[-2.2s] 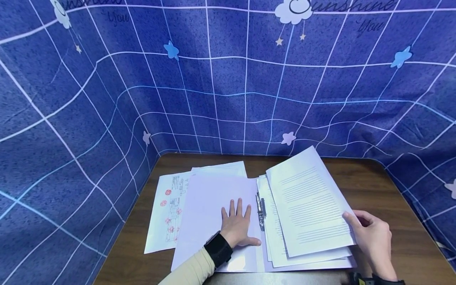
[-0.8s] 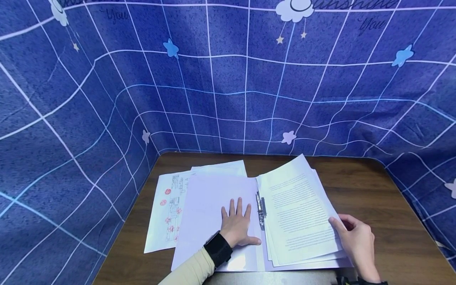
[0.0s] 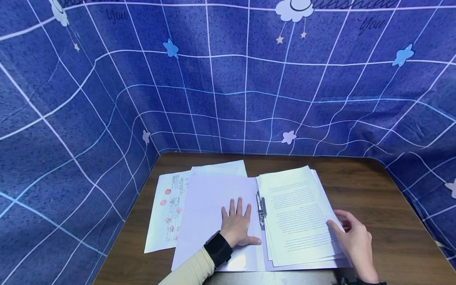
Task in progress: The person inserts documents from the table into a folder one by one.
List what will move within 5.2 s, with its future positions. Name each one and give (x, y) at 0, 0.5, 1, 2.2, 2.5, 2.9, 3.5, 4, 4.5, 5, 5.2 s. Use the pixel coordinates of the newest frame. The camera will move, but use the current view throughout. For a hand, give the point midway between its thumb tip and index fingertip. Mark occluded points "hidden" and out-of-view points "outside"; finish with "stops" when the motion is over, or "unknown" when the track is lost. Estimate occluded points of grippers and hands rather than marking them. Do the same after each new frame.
left hand: (250, 223) (250, 223) (250, 223) (250, 223) (250, 223) (250, 223) (249, 218) (231, 198) (189, 188) (170, 199) (168, 203)
right hand: (327, 217) (328, 220) (328, 223) (287, 226) (274, 230) (273, 233) stops

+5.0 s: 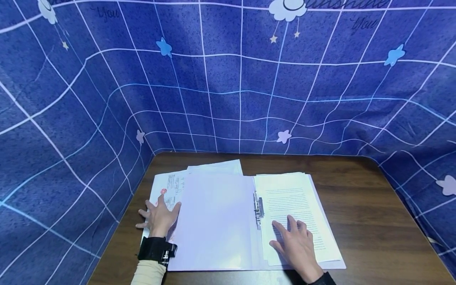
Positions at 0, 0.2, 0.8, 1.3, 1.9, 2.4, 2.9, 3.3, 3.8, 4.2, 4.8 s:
drawing sheet with red stamps: (169, 198) (169, 198) (169, 198) (173, 200) (174, 203) (173, 206) (167, 194) (156, 166) (151, 138) (192, 161) (233, 200)
left hand: (165, 200) (163, 203) (164, 206) (165, 206) (150, 202) (144, 203) (128, 183) (111, 162) (103, 148) (145, 159) (179, 177)

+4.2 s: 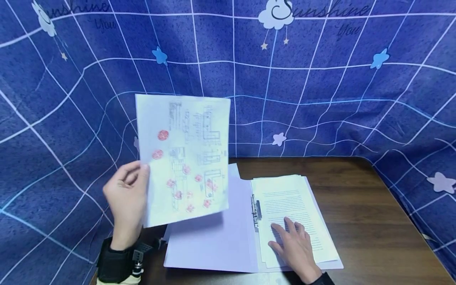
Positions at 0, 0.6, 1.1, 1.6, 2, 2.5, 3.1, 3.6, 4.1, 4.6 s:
drawing sheet with red stamps: (185, 158) (218, 185) (229, 194) (236, 198) (251, 197) (282, 198) (306, 203) (311, 210) (303, 212) (294, 214)
left hand: (142, 163) (176, 180) (189, 188) (198, 192) (209, 194) (227, 202) (234, 214) (231, 227) (231, 232) (230, 234)
right hand: (267, 234) (270, 216) (261, 211) (261, 215) (275, 210) (306, 205) (333, 210) (337, 216) (330, 216) (320, 217)

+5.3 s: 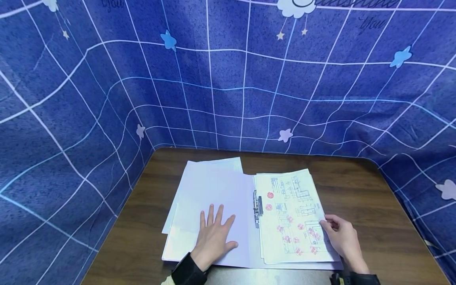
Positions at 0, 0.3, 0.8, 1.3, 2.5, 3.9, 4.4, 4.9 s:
drawing sheet with red stamps: (294, 216) (292, 216) (292, 215) (304, 212) stops
right hand: (319, 219) (319, 220) (315, 216) (259, 229) (250, 233) stops

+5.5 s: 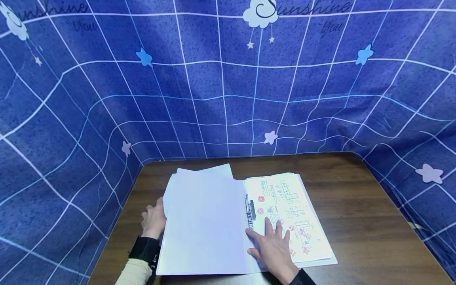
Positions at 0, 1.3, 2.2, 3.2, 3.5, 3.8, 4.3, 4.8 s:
white printed text sheet: (169, 194) (139, 162) (207, 176) (237, 201) (257, 196) (289, 193) (306, 204) (306, 211)
left hand: (163, 206) (105, 171) (169, 182) (202, 204) (217, 208) (239, 222) (249, 237) (253, 244)
right hand: (242, 241) (242, 240) (260, 209) (265, 210) (286, 204) (316, 201) (333, 211) (333, 215)

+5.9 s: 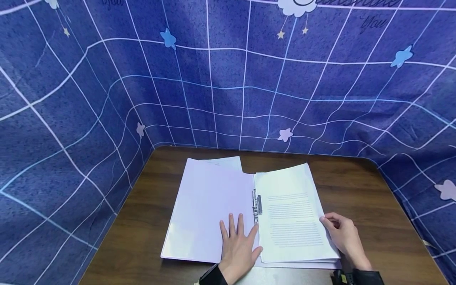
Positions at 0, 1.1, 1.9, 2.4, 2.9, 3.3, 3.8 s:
left hand: (256, 236) (255, 237) (254, 231) (256, 233) (265, 197) (248, 154) (219, 146)
right hand: (318, 218) (276, 222) (251, 234) (250, 236) stops

